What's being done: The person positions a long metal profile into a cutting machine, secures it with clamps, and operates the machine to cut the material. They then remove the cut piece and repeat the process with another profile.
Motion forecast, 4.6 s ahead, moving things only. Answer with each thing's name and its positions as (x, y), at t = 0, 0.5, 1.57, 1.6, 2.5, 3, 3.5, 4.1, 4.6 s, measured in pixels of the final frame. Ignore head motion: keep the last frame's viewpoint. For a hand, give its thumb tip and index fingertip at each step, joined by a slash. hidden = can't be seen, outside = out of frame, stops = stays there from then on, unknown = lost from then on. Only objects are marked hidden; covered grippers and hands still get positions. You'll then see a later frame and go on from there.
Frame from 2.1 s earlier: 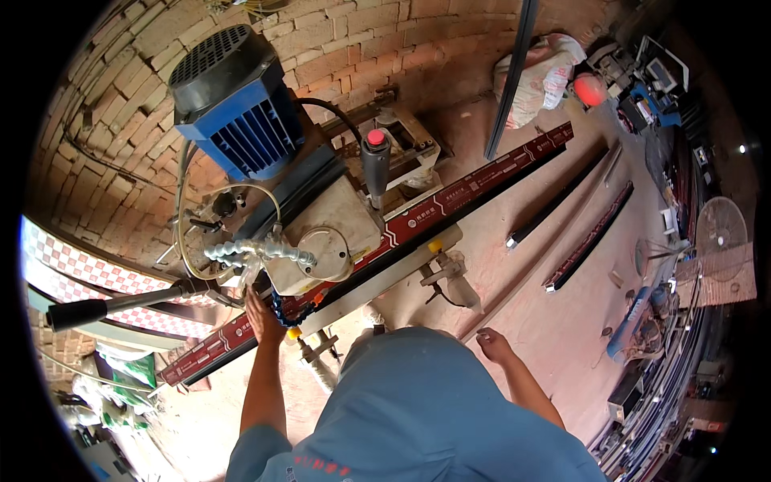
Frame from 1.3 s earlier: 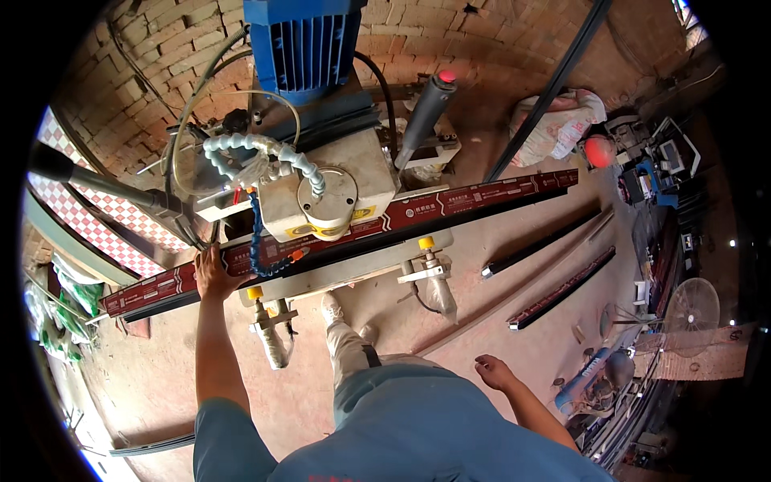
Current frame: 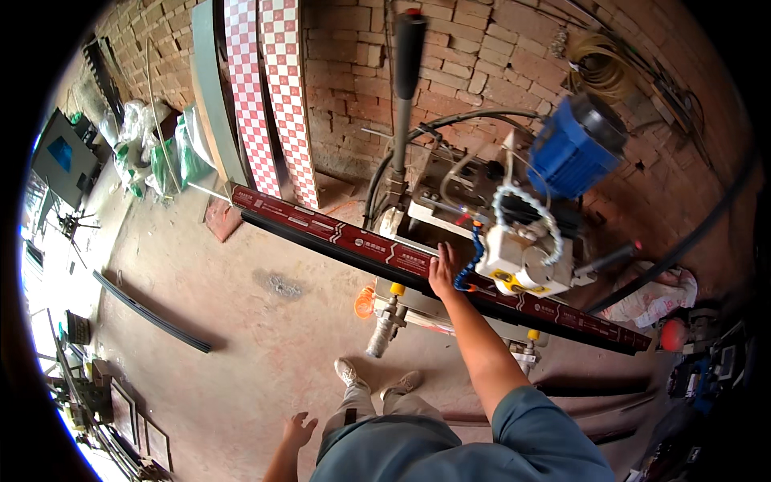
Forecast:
left hand: (316, 421)/(305, 415) (306, 393)/(299, 389) (369, 282)/(375, 276) (369, 283)/(375, 276) (339, 329)/(338, 315) (369, 296)/(368, 274) (298, 370)/(294, 360) (296, 333)/(296, 318) (338, 268)/(345, 238)
right hand: (433, 259)/(440, 245) (440, 263)/(447, 255) (442, 260)/(453, 253) (442, 259)/(453, 253) (412, 373)/(406, 366) (446, 407)/(448, 404) (433, 402)/(434, 403) (508, 380)/(501, 388) (550, 338)/(543, 345)

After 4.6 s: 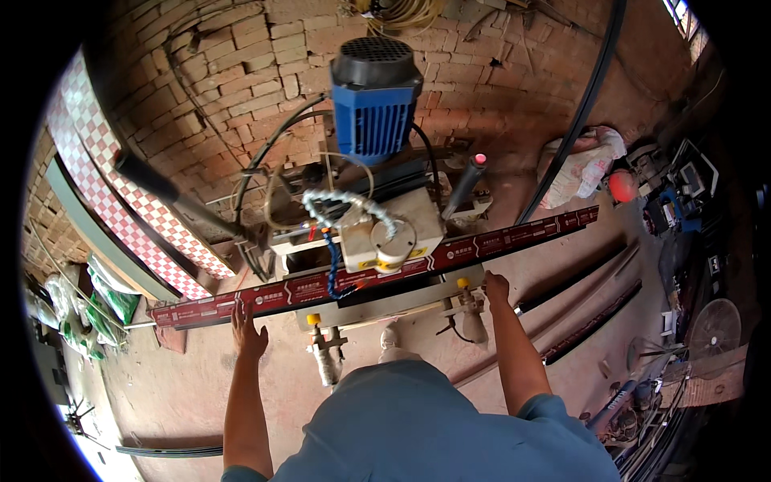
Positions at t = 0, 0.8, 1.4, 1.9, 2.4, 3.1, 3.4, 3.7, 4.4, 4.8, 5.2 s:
long black metal profile with red film: (349, 283) (381, 299) (386, 299) (343, 296) (341, 300) (345, 298) (343, 302) (341, 308) (336, 291) (371, 286) (371, 286)
short black profile offcut: (388, 177) (388, 177) (388, 177) (388, 177) (388, 177) (388, 177) (388, 177) (388, 177) (388, 177) (373, 183) (383, 186)
left hand: (261, 329)/(248, 302) (267, 319)/(262, 292) (272, 319)/(262, 290) (301, 310)/(284, 284) (300, 306)/(284, 284) (300, 304)/(286, 283) (295, 302)/(281, 283) (300, 307)/(281, 283) (287, 327)/(263, 303) (306, 399)/(279, 382) (327, 433)/(299, 423)
right hand: (486, 272)/(484, 281) (489, 250)/(485, 262) (485, 250)/(482, 261) (491, 250)/(483, 252) (493, 246)/(484, 249) (496, 252)/(488, 252) (497, 252)/(489, 257) (493, 250)/(489, 260) (474, 204)/(471, 197) (411, 186)/(400, 159) (418, 179)/(410, 165)

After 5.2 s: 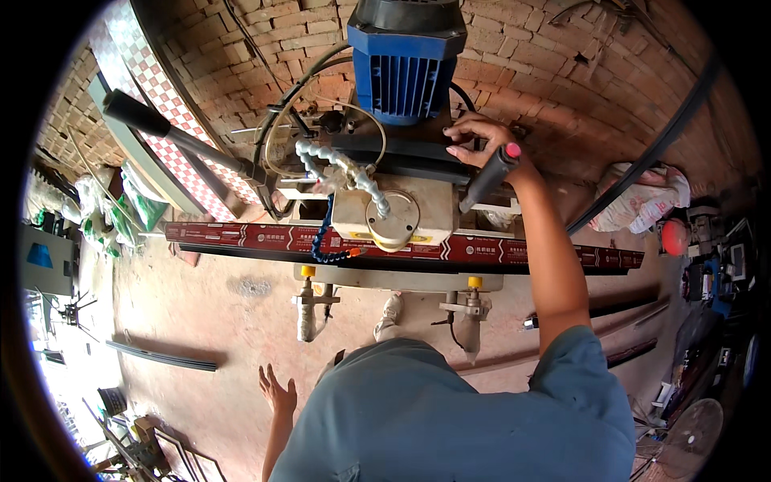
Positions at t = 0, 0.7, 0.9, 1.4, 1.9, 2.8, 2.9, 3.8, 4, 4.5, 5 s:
short black profile offcut: (404, 166) (414, 160) (421, 154) (419, 148) (496, 155) (526, 264) (532, 253) (516, 254) (517, 257) (525, 257) (518, 261)
short black profile offcut: (404, 151) (414, 148) (420, 141) (417, 138) (494, 144) (535, 278) (531, 273) (453, 270) (455, 271) hidden hidden
left hand: (291, 382)/(268, 364) (321, 427)/(297, 413) (335, 434)/(310, 423) (369, 396)/(340, 386) (438, 364)/(426, 352) (537, 258)/(524, 256) (534, 253)/(525, 252) (482, 257)/(450, 252) (482, 259)/(459, 257) (477, 262)/(466, 263) (478, 260)/(470, 263)
right hand: (449, 153)/(445, 134) (448, 167)/(448, 139) (451, 156)/(453, 137) (453, 133)/(447, 134) (536, 151)/(527, 146) (559, 274)/(541, 256) (563, 260)/(548, 246) (540, 249)/(529, 249) (540, 250)/(528, 250) (548, 254)/(534, 255) (542, 253)/(534, 258)

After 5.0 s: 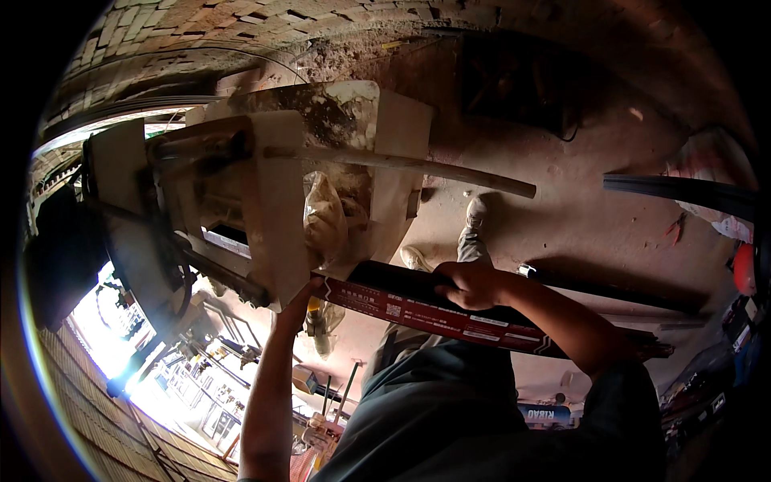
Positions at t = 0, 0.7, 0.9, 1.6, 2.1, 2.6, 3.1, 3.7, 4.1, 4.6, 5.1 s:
short black profile offcut: (404, 280) (394, 280) (387, 278) (401, 280) (399, 281) (399, 281) (388, 278) (396, 285) (389, 283) (385, 276) hidden
left hand: (318, 279)/(313, 276) (318, 281)/(315, 277) (317, 279)/(313, 276) (317, 280)/(312, 276) (320, 283)/(313, 278) (321, 282)/(313, 277) (319, 283)/(311, 276) (315, 282)/(310, 279) (315, 279)/(311, 275) (316, 276)/(308, 267) (296, 288)/(271, 276)
right hand: (440, 291)/(437, 284) (407, 288)/(399, 272) (388, 281)/(384, 268) (444, 291)/(444, 276) (440, 295)/(433, 282) (438, 294)/(424, 277) (397, 281)/(389, 265) (386, 275)/(390, 269) (372, 275)/(383, 268) (364, 268)/(385, 260) (456, 276)/(462, 265)

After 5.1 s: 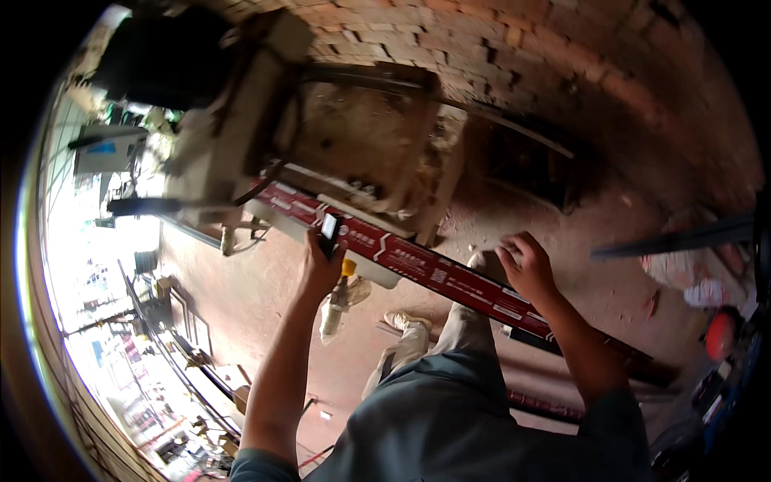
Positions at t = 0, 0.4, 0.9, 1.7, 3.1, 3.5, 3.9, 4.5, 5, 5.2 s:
short black profile offcut: (328, 235) (286, 332) (238, 381) (207, 341) (170, 186) (203, 143) (225, 151) stops
left hand: (343, 245)/(320, 228) (287, 327)/(291, 318) (230, 375)/(231, 369) (204, 354)/(210, 351) (163, 198)/(166, 191) (195, 149)/(202, 142) (219, 150)/(227, 151) (221, 162)/(230, 163) stops
right hand: (498, 250)/(502, 243) (347, 345)/(351, 332) (263, 389)/(256, 370) (208, 325)/(207, 324) (265, 195)/(272, 177) (259, 206)/(266, 185) (246, 206)/(256, 189) (241, 210)/(253, 187) stops

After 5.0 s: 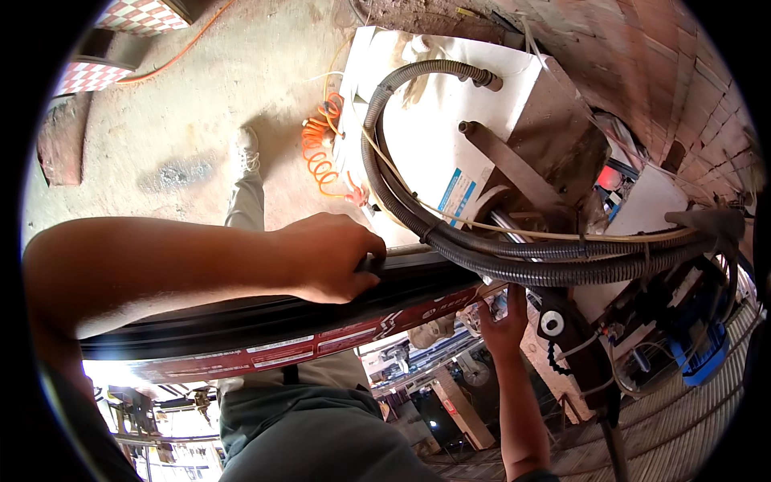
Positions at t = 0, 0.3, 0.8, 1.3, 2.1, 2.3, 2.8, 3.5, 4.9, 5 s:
short black profile offcut: (407, 264) (407, 266) (410, 266) (418, 267) (419, 268) (431, 264) (424, 256) (377, 273) (346, 272) (344, 273)
left hand: (370, 282)/(365, 270) (373, 286)/(370, 271) (376, 288)/(371, 272) (362, 287)/(366, 277) (377, 298)/(365, 277) (399, 292)/(385, 275) (412, 276)/(397, 261) (403, 270)/(395, 260) (367, 271)/(365, 255) (369, 274)/(366, 259)

